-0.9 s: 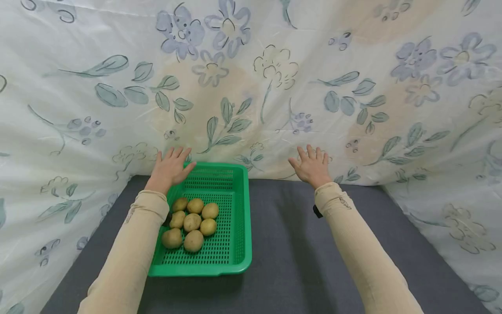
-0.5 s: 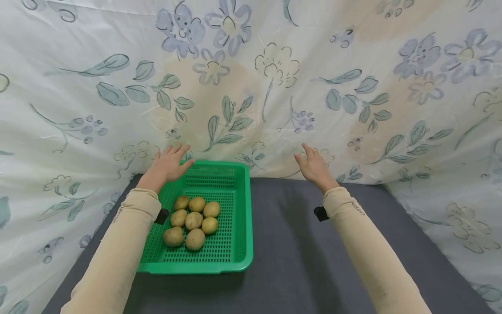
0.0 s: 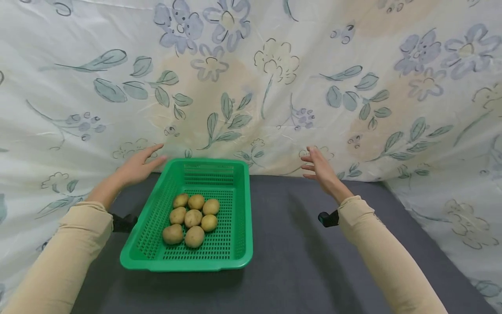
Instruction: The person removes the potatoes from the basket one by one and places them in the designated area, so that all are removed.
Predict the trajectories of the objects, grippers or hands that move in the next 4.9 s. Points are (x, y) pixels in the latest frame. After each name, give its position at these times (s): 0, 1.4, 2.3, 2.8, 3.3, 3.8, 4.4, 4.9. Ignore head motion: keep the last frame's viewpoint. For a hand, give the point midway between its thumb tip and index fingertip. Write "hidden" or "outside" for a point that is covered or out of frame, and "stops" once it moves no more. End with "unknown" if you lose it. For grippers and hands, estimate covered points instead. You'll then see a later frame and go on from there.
left hand: (166, 150) (151, 207) stops
right hand: (311, 147) (303, 176) (270, 164) (248, 148) (230, 153) (217, 163) (222, 172) (218, 187)

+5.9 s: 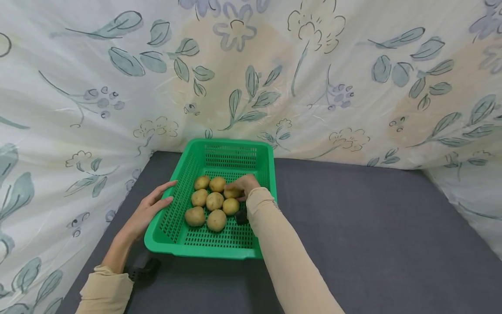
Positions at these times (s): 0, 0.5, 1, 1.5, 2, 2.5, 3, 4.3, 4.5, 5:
round yellow potato: (232, 192) (232, 192) (234, 186) (238, 172) (249, 158) (268, 151) (288, 156) (299, 189) stops
right hand: (231, 186) (232, 186) (234, 180) (236, 167) (248, 152) (266, 145) (288, 150) (300, 184) stops

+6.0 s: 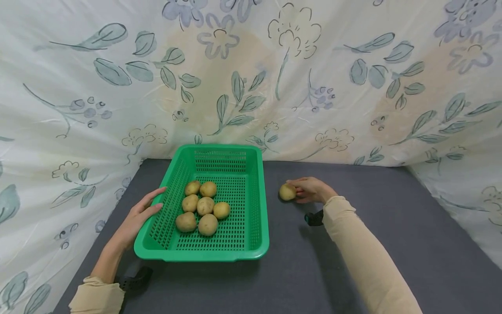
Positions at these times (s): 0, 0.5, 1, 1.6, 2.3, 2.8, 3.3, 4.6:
right hand: (294, 182) (305, 170) (302, 152) (284, 138) (254, 139) (237, 147) (227, 163) (218, 190)

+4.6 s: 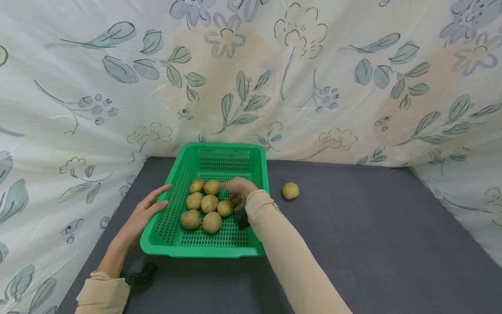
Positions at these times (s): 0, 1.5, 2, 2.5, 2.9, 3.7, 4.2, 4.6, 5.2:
small oval yellow potato: (225, 208) (227, 203) (226, 190) (241, 175) (251, 165) (289, 165) (305, 174) (311, 186) (307, 191)
right hand: (222, 188) (222, 200) (222, 187) (236, 171) (248, 160) (287, 159) (304, 168) (309, 180) (306, 186)

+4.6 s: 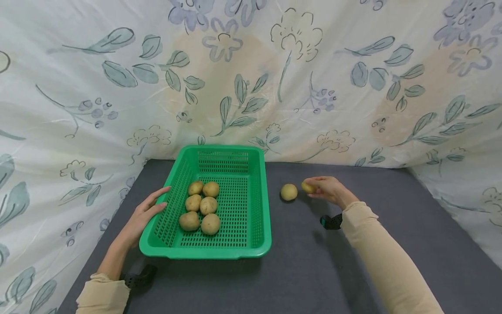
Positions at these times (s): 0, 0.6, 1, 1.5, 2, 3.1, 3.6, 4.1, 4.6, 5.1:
right hand: (308, 181) (305, 187) (304, 186) (309, 184) (315, 184) (307, 188) (307, 186) (320, 182) (320, 172) (309, 153)

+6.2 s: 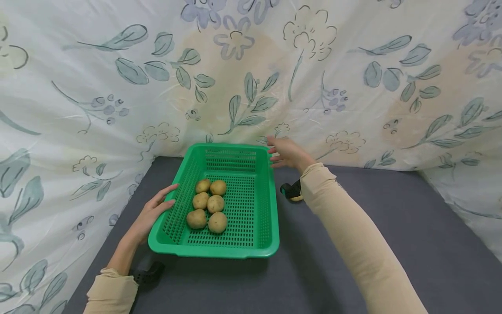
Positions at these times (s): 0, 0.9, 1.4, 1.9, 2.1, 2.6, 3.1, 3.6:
right hand: (268, 140) (246, 149) (238, 154) (232, 160) (231, 162) (227, 167) (225, 172) (217, 177)

